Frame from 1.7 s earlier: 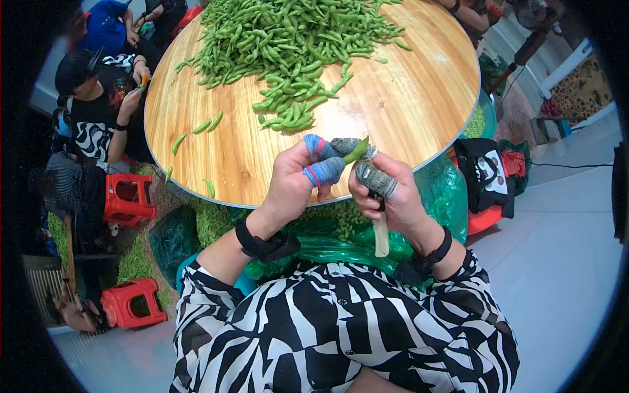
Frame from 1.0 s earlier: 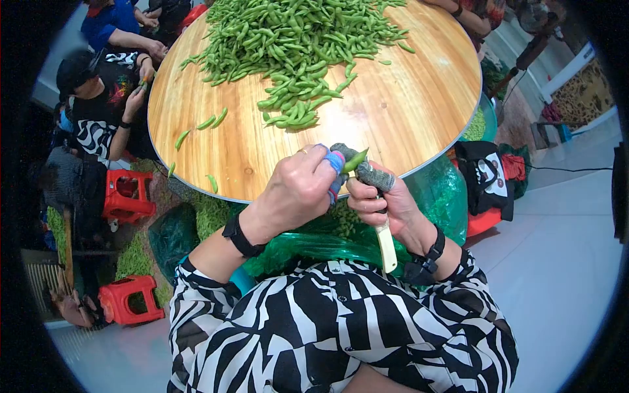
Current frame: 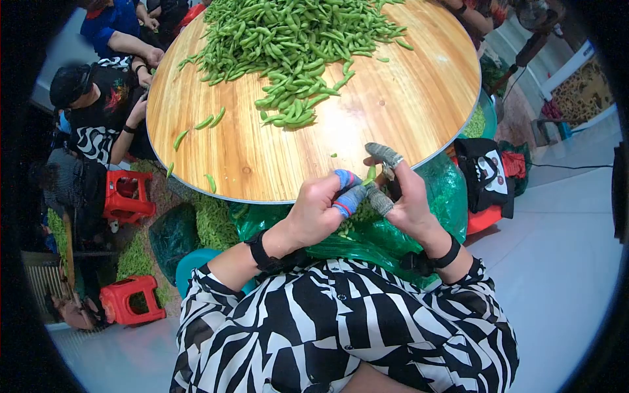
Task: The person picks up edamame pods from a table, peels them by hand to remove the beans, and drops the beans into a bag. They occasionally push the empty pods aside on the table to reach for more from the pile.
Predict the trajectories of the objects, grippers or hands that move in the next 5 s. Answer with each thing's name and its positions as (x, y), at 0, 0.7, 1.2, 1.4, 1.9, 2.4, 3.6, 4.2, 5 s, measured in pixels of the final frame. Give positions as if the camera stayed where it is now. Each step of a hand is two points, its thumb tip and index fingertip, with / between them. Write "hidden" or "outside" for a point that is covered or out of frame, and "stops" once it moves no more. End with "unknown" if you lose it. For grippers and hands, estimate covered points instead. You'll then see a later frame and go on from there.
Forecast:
small knife with cream handle: (387, 175) hidden hidden hidden (378, 229) (366, 225) (377, 244) (376, 224) hidden
green edamame pod: (370, 177) (373, 201) (235, 168) (192, 158) stops
green edamame pod: hidden hidden hidden hidden hidden (329, 147) (336, 165) (346, 172) (356, 198)
left hand: (357, 195)/(356, 189) (362, 209)/(369, 197) (264, 192)/(267, 181) (256, 136)/(260, 126) (285, 135)/(291, 132) (318, 151)/(324, 138) (324, 173)/(322, 163) (336, 178)/(342, 184) (349, 198)/(351, 210)
right hand: (371, 190)/(372, 150) (390, 204)/(386, 184) (370, 214)/(367, 202) (367, 214)/(358, 197) (350, 172)/(333, 153) (346, 159)/(327, 143) (353, 170)/(337, 170) (348, 176)/(343, 164) (356, 209)/(361, 189)

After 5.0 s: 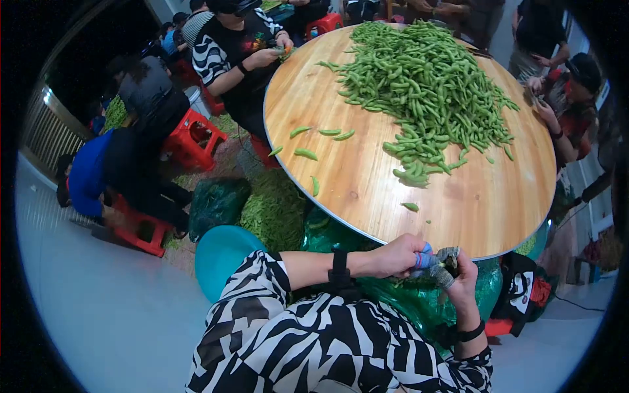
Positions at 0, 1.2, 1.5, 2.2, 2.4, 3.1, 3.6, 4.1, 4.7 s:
small knife with cream handle: hidden (447, 302) (438, 297) hidden hidden hidden (436, 291) (439, 294) (435, 305)
green edamame pod: (439, 263) (347, 172) stops
short green edamame pod: (410, 206) (423, 217) (437, 237) (434, 250) (441, 257) (354, 181) stops
left hand: (432, 261)/(427, 270) (422, 220)/(423, 215) (433, 237)/(433, 237) (435, 237)/(439, 240) (440, 250)/(443, 252) (410, 177)/(414, 171) (431, 226)/(436, 221) (430, 228)/(438, 219) (430, 233)/(437, 225)
right hand: (431, 272)/(441, 257) (448, 256)/(442, 239) (447, 249)/(441, 225) (439, 260)/(445, 237) (438, 265)/(446, 242) (436, 266)/(438, 243) (457, 233)/(443, 221) (455, 239)/(443, 238) (453, 236)/(443, 240)

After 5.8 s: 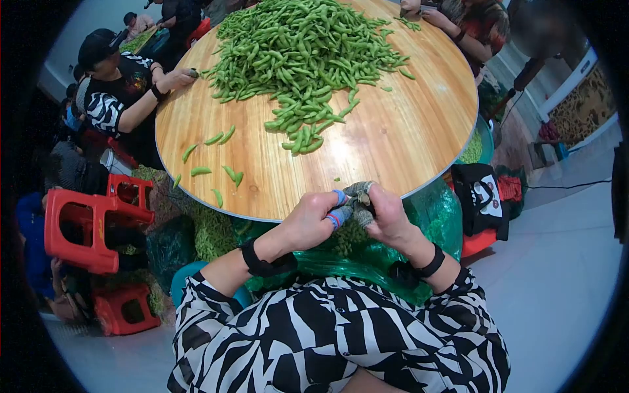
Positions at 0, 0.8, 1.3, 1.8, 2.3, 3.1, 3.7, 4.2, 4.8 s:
small knife with cream handle: hidden hidden hidden (388, 252) (368, 261) (374, 262) (372, 263) (373, 248) (377, 261)
green edamame pod: (351, 201) (354, 207) (285, 184) (230, 165) stops
green edamame pod: hidden hidden hidden hidden (340, 180) (348, 189) (344, 187) (346, 207) (357, 224)
left hand: (343, 211)/(349, 207) (352, 217)/(354, 223) (251, 170)/(257, 161) (296, 160)/(291, 160) (328, 193)/(328, 182) (332, 194)/(334, 191) (331, 193)/(328, 202) (338, 205)/(339, 215) (361, 223)/(358, 209)
right hand: (357, 210)/(356, 194) (355, 227)/(358, 213) (370, 238)/(368, 229) (359, 211)/(348, 195) (360, 188)/(335, 180) (363, 187)/(351, 203) (357, 191)/(342, 200) (354, 196)/(354, 200) (365, 207)/(366, 212)

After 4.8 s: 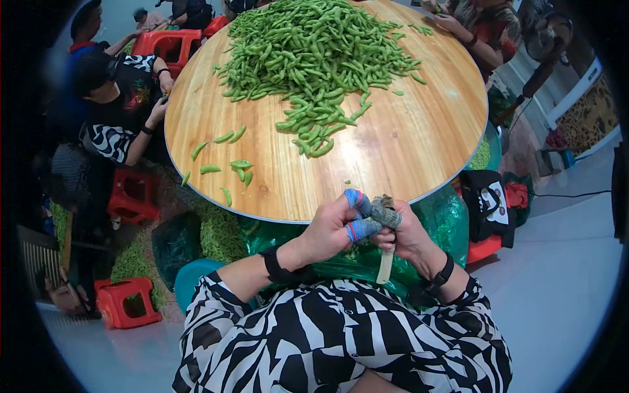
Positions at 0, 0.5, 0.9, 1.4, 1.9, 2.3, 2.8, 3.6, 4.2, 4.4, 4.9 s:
small knife with cream handle: (385, 265) (408, 269) (403, 264) (396, 257) (388, 264) (380, 260) (380, 261) (382, 262) (384, 263) (388, 257) (385, 267)
green edamame pod: (369, 228) (376, 241) (311, 218) (236, 187) stops
green edamame pod: hidden hidden hidden hidden hidden (345, 185) (352, 195) (358, 212) (361, 209) (356, 203) (362, 204)
left hand: (371, 226)/(368, 212) (375, 246)/(379, 232) (370, 249)/(377, 234) (264, 213)/(266, 204) (294, 148)/(300, 138) (335, 192)/(342, 192) (342, 200)/(350, 196) (354, 199)/(360, 200) (354, 212)/(359, 199) (356, 209)/(357, 204) (356, 206)/(355, 206)
right hand: (375, 211)/(376, 216) (387, 236)/(389, 236) (397, 235)/(402, 229) (390, 215)/(381, 198) (371, 215)/(356, 202) (369, 201)/(352, 183) (363, 209)/(348, 188) (364, 223)/(358, 198) (371, 212)/(361, 206) (378, 206)/(365, 192) (376, 214)/(358, 201)

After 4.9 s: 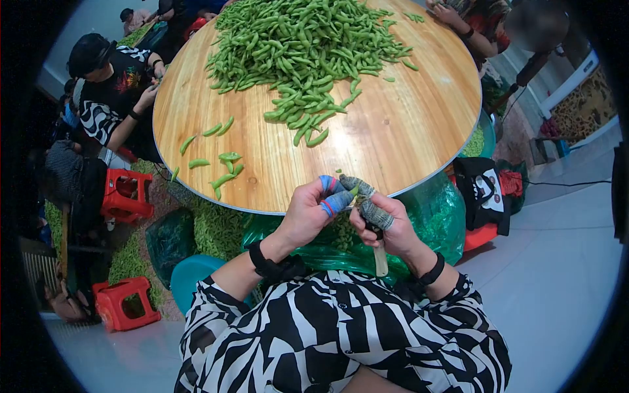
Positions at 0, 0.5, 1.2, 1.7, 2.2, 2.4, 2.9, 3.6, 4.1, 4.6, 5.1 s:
green edamame pod: (353, 194) (359, 201) (295, 188) (255, 179) stops
green edamame pod: (318, 139) (318, 139) (320, 138) (357, 171) (355, 178) (358, 185) (354, 188) (361, 184) (357, 200) (353, 215) (241, 154)
green edamame pod: (299, 136) (299, 136) (299, 136) (299, 136) (299, 136) (299, 136) (299, 136) (299, 136) (299, 136) (299, 136) (313, 148)
left hand: (347, 195)/(346, 195) (347, 190)/(356, 190) (306, 155)/(303, 149) (346, 179)/(345, 174) (346, 187)/(345, 180) (343, 192)/(344, 185) (336, 197)/(345, 186) (343, 194)/(351, 201) (362, 220)/(365, 217) (352, 223)/(353, 210) (298, 143)/(291, 140)
right hand: (368, 203)/(349, 190) (362, 213)/(354, 186) (362, 217)/(355, 191) (373, 181)/(354, 178) (364, 192)/(351, 187) (368, 193)/(356, 202) (370, 186)/(362, 200) (359, 197)/(362, 165) (376, 215)/(377, 204) (374, 220)/(369, 205) (356, 223)/(353, 206)

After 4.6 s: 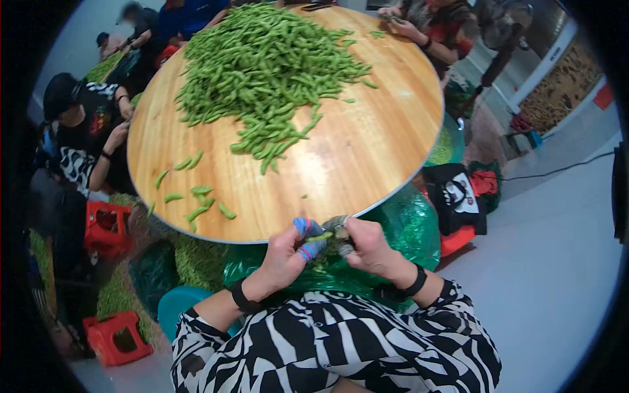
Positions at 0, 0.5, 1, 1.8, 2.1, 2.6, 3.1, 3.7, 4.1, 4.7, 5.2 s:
small knife with cream handle: hidden hidden (341, 268) (336, 269) (346, 276) (343, 274) (347, 281) (340, 281) hidden hidden hidden
green edamame pod: (318, 238) (210, 188) stops
green edamame pod: (265, 164) (278, 176) (293, 192) (305, 203) (310, 209) (310, 212) (311, 217) (310, 204) (317, 206) (312, 217) (317, 246)
left hand: (320, 245)/(320, 233) (264, 173)/(257, 170) (284, 203)/(288, 199) (294, 207)/(299, 203) (295, 212)/(301, 205) (295, 215)/(304, 205) (292, 219)/(301, 215) (297, 211)/(298, 211) (306, 217)/(310, 215) (303, 226)/(308, 226) (309, 244)/(319, 239)
right hand: (341, 240)/(334, 227) (324, 245)/(320, 229) (319, 209)/(303, 195) (314, 218)/(300, 209) (322, 222)/(310, 222) (321, 228)/(306, 220) (324, 209)/(319, 234) (323, 207)/(306, 210) (313, 218)/(315, 191) (330, 224)/(323, 202) (327, 237)/(326, 226)

